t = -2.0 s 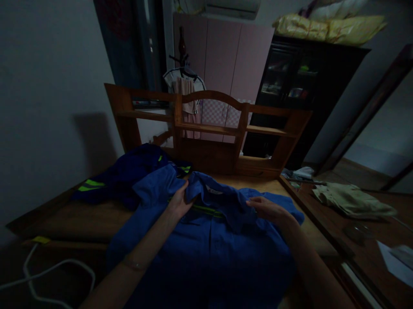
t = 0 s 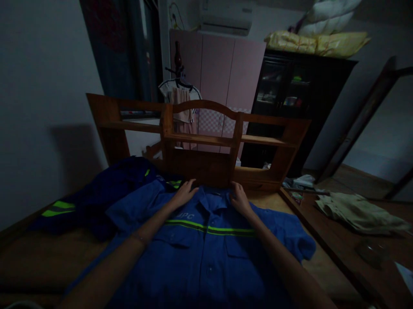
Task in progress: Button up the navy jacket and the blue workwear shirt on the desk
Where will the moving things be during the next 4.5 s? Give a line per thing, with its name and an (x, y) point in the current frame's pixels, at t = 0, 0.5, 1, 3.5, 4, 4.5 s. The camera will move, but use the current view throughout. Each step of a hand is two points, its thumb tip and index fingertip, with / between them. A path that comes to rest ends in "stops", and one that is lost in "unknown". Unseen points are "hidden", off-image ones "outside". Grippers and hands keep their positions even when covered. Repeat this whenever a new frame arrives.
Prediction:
blue workwear shirt: (205, 253) (202, 258) (203, 259) (209, 241) (213, 221) (212, 212)
left hand: (199, 190)/(198, 182) (161, 202)/(163, 196) (160, 182)/(159, 182) (147, 167)/(146, 166) (142, 125)/(148, 122) (150, 118)/(154, 114)
right hand: (233, 194)/(231, 183) (258, 210)/(262, 213) (270, 206)/(267, 207) unknown

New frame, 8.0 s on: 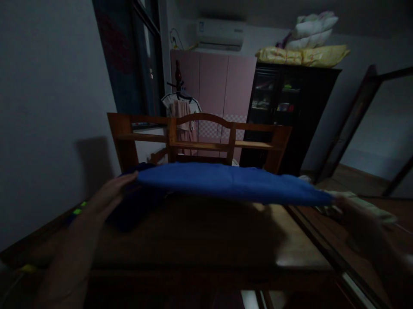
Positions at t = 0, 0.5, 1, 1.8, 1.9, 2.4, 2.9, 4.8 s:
blue workwear shirt: (229, 184) (225, 242) (224, 240) (176, 231) (177, 234) (169, 237) (173, 239) (171, 258)
left hand: (138, 173)/(142, 176) (135, 243)/(141, 237) (229, 247)/(229, 233) unknown

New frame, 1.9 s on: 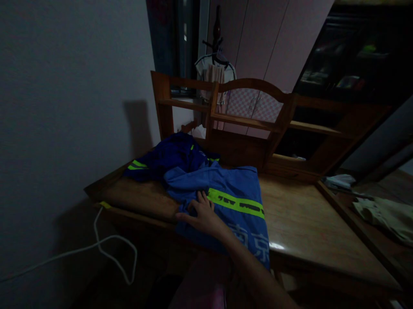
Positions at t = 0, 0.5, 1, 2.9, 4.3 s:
blue workwear shirt: (227, 208) (223, 210) (220, 211) (225, 230) (327, 220)
right hand: (179, 219)/(186, 213) (263, 227)/(255, 220) (246, 204)/(243, 189) unknown

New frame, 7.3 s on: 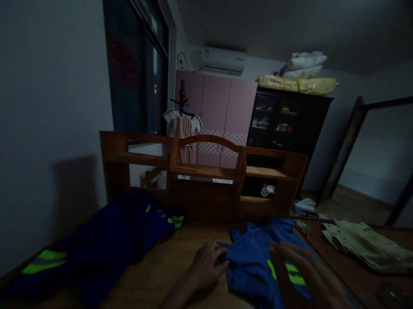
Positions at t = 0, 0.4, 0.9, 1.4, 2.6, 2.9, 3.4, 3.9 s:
blue workwear shirt: (268, 262) (297, 274) stops
navy jacket: (106, 240) (108, 238) (123, 231) (201, 224) (208, 266) (211, 272) (207, 265) (207, 267)
left hand: (227, 264)/(229, 253) (161, 239)/(158, 218) (116, 221)/(112, 213) (179, 200)/(182, 202) (197, 231)/(198, 233) (201, 240)/(201, 239) (202, 244)/(200, 237) (196, 232)/(198, 239)
right hand: (272, 260)/(268, 251) (271, 265)/(272, 273) (269, 265)/(272, 274) (271, 267)/(273, 276) (269, 267)/(273, 277) (268, 266)/(272, 276) (232, 277)/(223, 262) (218, 256)/(225, 226)

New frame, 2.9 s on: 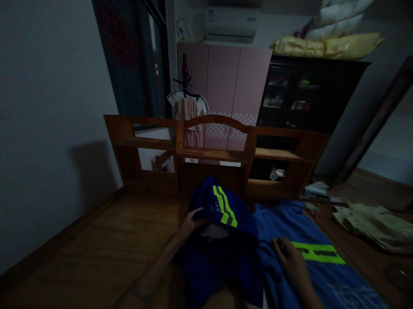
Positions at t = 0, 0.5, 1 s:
left hand: (208, 218)/(208, 216) (209, 221)/(208, 214) (203, 210)/(206, 216)
right hand: (274, 242)/(277, 251) (238, 251)/(229, 237) (225, 232)/(232, 206)

